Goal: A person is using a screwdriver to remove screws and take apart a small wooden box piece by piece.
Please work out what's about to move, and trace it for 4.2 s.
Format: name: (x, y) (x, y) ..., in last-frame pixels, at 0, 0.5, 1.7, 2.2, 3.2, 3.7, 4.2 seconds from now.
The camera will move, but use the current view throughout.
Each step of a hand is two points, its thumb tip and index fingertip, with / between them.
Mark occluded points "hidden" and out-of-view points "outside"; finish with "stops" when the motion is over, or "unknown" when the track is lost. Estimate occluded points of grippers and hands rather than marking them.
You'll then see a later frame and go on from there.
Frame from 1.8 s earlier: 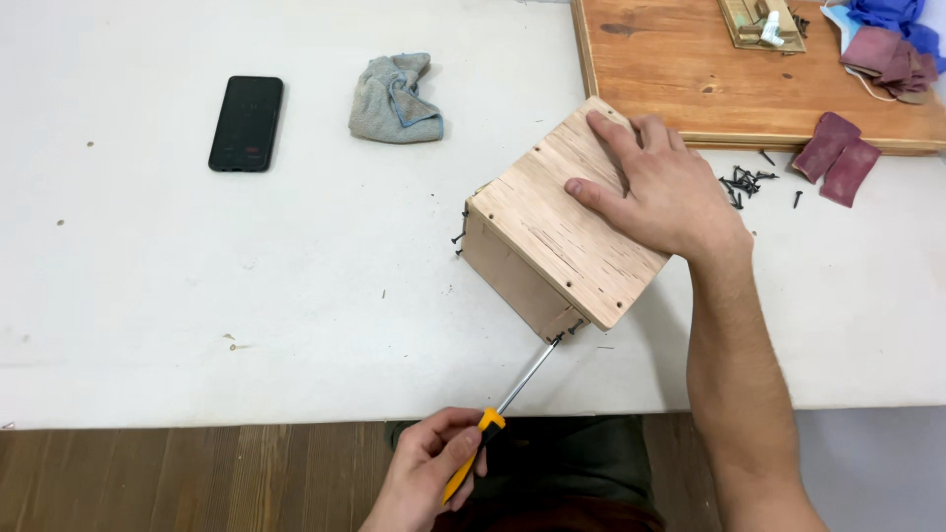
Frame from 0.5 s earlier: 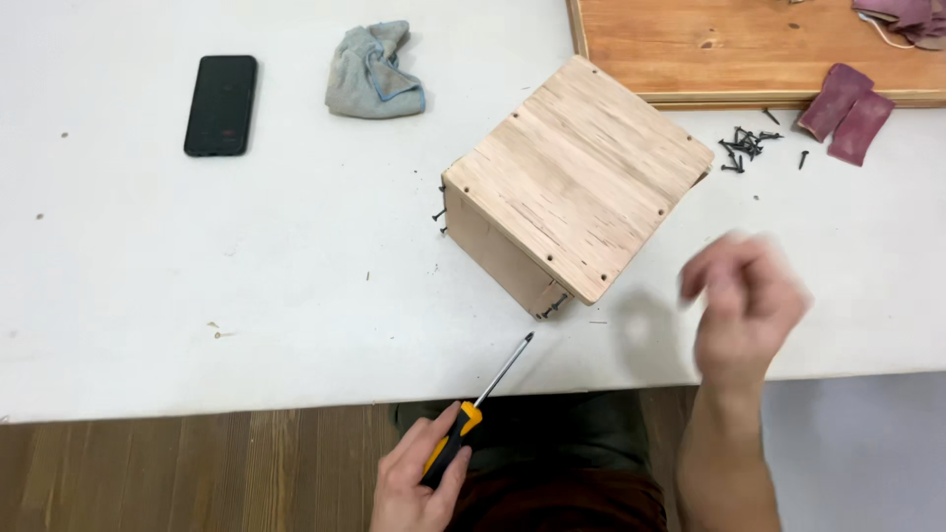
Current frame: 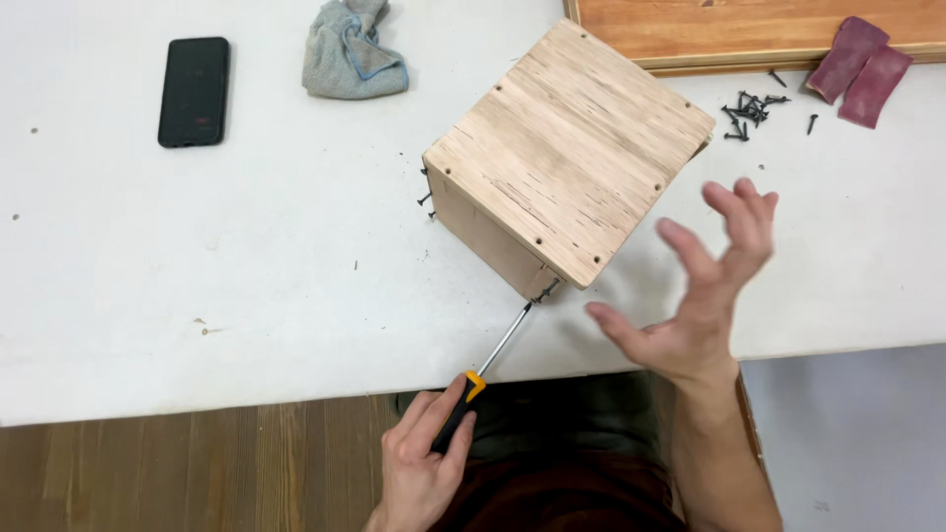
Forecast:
yellow and black screwdriver: (473, 383) (479, 380) (478, 378) (467, 387) (461, 373) (458, 366) (475, 381)
small plywood side panel: hidden (695, 141) (695, 141) (666, 124) (753, 192) (754, 232) (761, 229)
right hand: (590, 305)/(661, 234) (547, 291)/(586, 229) (535, 289)/(593, 198) (708, 112)/(740, 82) (829, 199)/(830, 190) (798, 269)/(819, 246) (536, 304)/(574, 205)

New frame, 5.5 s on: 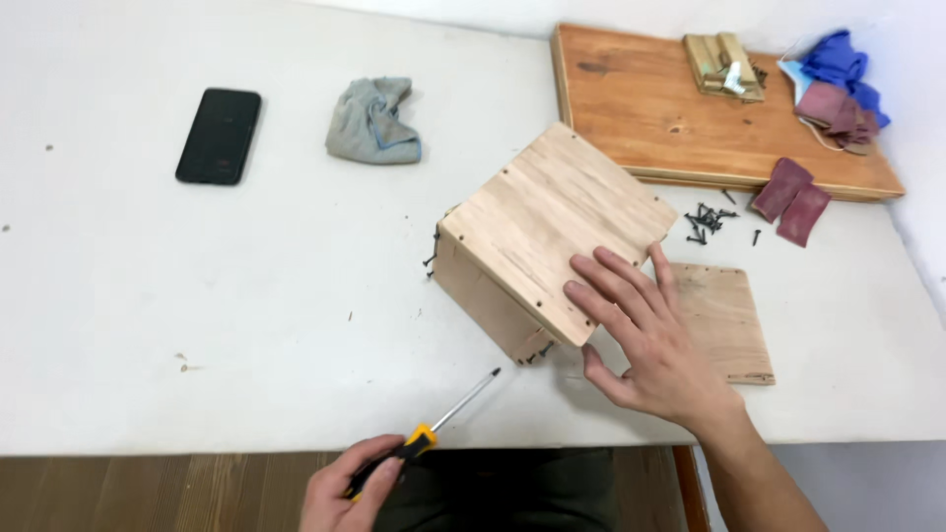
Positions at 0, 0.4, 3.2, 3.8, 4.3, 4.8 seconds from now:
yellow and black screwdriver: (423, 437) (344, 332) (386, 404) (441, 441) (442, 440) (452, 433)
large plywood lid panel: (557, 232) (551, 232) (663, 120) (657, 107) stops
three-sided plywood box frame: (491, 299) (491, 299) (491, 299) (508, 270) stops
left hand: (391, 462)/(396, 432) (390, 351)/(383, 347) (399, 416)/(407, 419) (431, 472)/(424, 447) (433, 471)/(423, 444) (442, 463)/(438, 439)
right hand: (585, 339)/(568, 282) (590, 313)/(570, 281) (655, 125)/(659, 101) (536, 355)/(507, 301) (537, 336)/(533, 329) (538, 334)/(536, 328)

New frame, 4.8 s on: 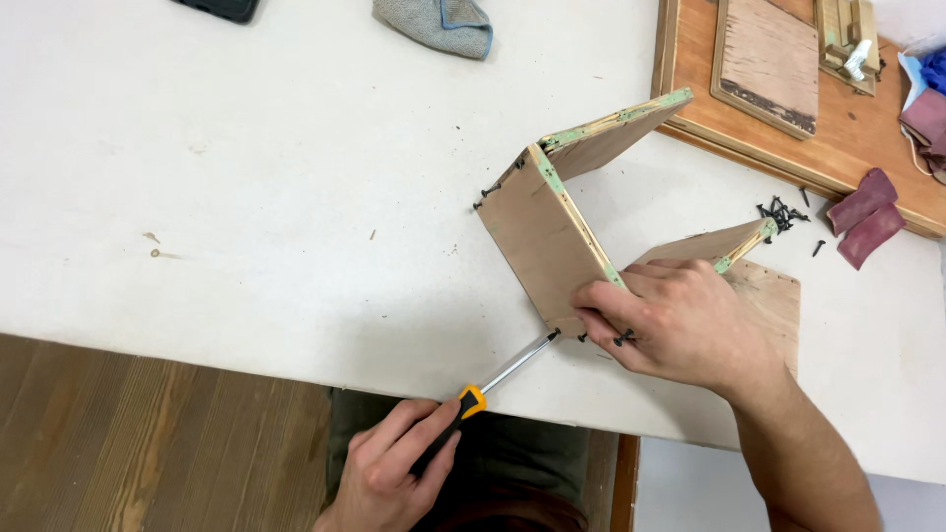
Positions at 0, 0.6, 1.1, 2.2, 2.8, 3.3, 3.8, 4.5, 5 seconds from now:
yellow and black screwdriver: (471, 399) (480, 408) (488, 420) (481, 410) (498, 420) (484, 413) (393, 336) (404, 267) (404, 267)
three-sided plywood box frame: (584, 233) (571, 237) (549, 230) (545, 230) (557, 221) (553, 223) (548, 211) (553, 182) (553, 182)
black screw: (557, 332) (557, 332) (557, 332) (557, 332) (557, 332) (557, 332) (557, 332) (562, 300) (561, 300)
left hand: (455, 429)/(456, 403) (468, 439)/(465, 409) (475, 457)/(468, 418) (471, 462)/(437, 403) (487, 445)/(485, 423) (447, 413)/(471, 429) (391, 370)/(370, 353) (560, 316)/(559, 307) (566, 307)/(548, 309)
right hand: (598, 310)/(597, 303) (598, 315)/(600, 316) (623, 322)/(605, 335) (618, 318)/(606, 325) (611, 310)/(613, 317) (624, 316)/(611, 323) (614, 304)/(609, 309) (603, 283)/(611, 275) (606, 300)/(596, 259)

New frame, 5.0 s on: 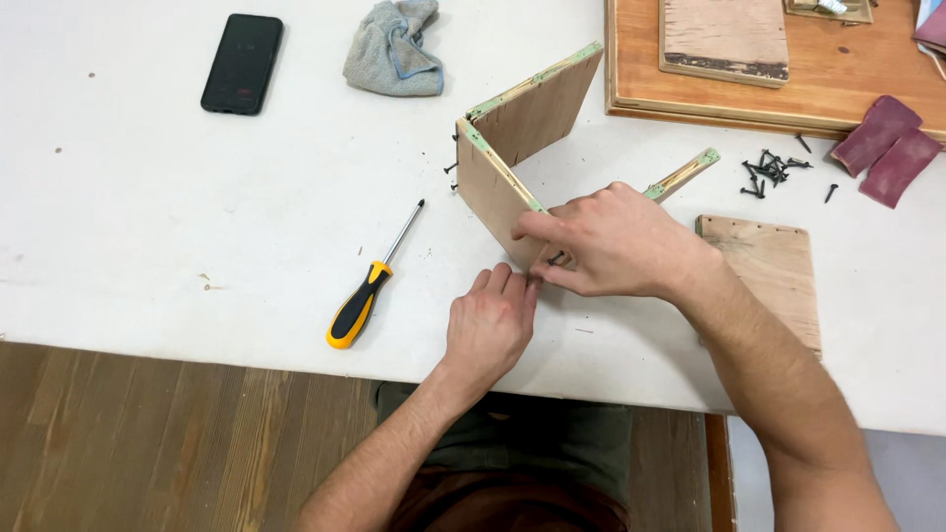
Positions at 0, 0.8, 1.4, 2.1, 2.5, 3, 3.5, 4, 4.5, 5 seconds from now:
black screw: (532, 284) (530, 284) (526, 285) (512, 290) (487, 299) hidden hidden hidden hidden hidden
black screw: (519, 291) (519, 291) (519, 291) (519, 291) (519, 291) (524, 283) (529, 274) (499, 297) hidden hidden
black screw: (556, 259) (556, 259) (556, 259) (556, 259) (556, 259) (556, 259) (556, 259) (556, 259) (537, 259) hidden
left hand: (530, 288)/(519, 294) (523, 285)/(515, 297) (519, 288)/(510, 302) (508, 293)/(511, 311) (485, 258)/(506, 276) (534, 276)/(540, 292) (540, 276)/(541, 285) (504, 299)/(512, 321) (548, 269)/(550, 261) (545, 252)/(551, 285)
right hand: (542, 271)/(528, 237) (560, 276)/(517, 199) (556, 277)/(515, 201) (558, 276)/(516, 200) (559, 274)/(517, 197) (561, 277)/(516, 199) (555, 277)/(536, 244) (557, 278)/(540, 247) stops

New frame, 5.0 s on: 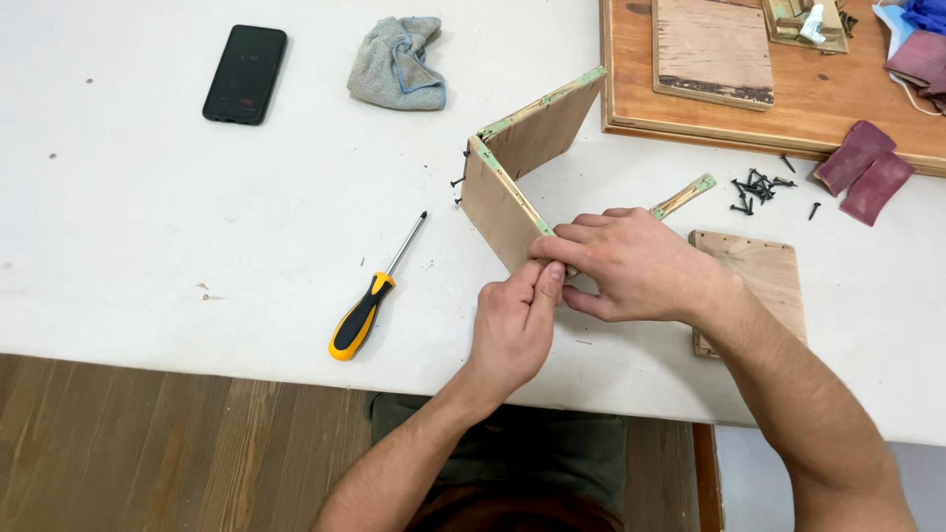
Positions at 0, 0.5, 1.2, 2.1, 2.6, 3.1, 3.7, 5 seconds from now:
left hand: (552, 266)/(556, 298) (555, 268)/(553, 303) (543, 262)/(541, 313) (464, 174)/(461, 162) (467, 157)/(463, 162) (467, 167)/(462, 162) (463, 156)/(468, 178) (458, 161)/(467, 175)
right hand: (565, 292)/(551, 265) (560, 299)/(547, 267) (553, 295)/(552, 268) (468, 205)/(487, 116) (472, 196)/(506, 152) (478, 194)/(504, 153) stops

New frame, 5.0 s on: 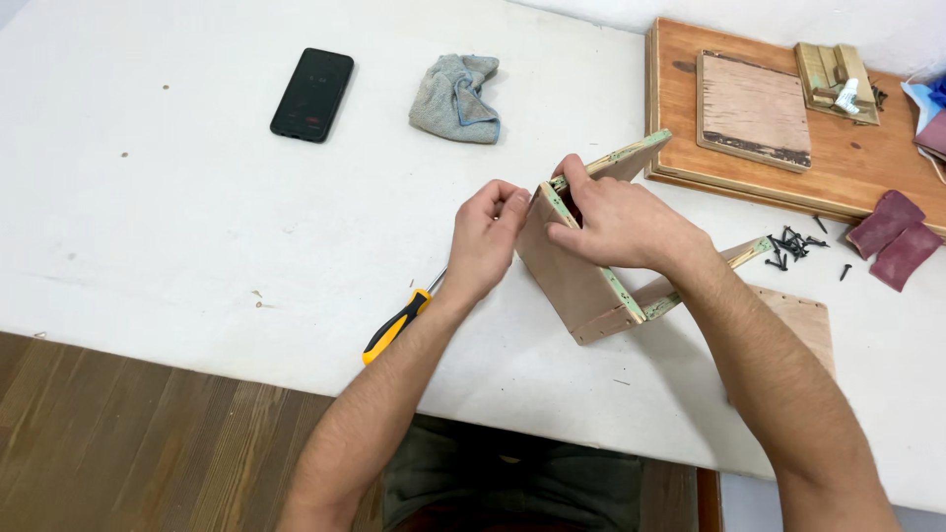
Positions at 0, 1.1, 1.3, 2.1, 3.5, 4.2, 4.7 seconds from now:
black screw: (510, 236) (510, 236) (510, 236) (510, 236) (511, 237) (491, 227) hidden
left hand: (521, 194)/(528, 208) (503, 206)/(511, 233) (515, 216)/(512, 232) (497, 201)/(505, 230) (504, 233)/(502, 240) (489, 234)/(488, 242) (494, 103)/(503, 155)

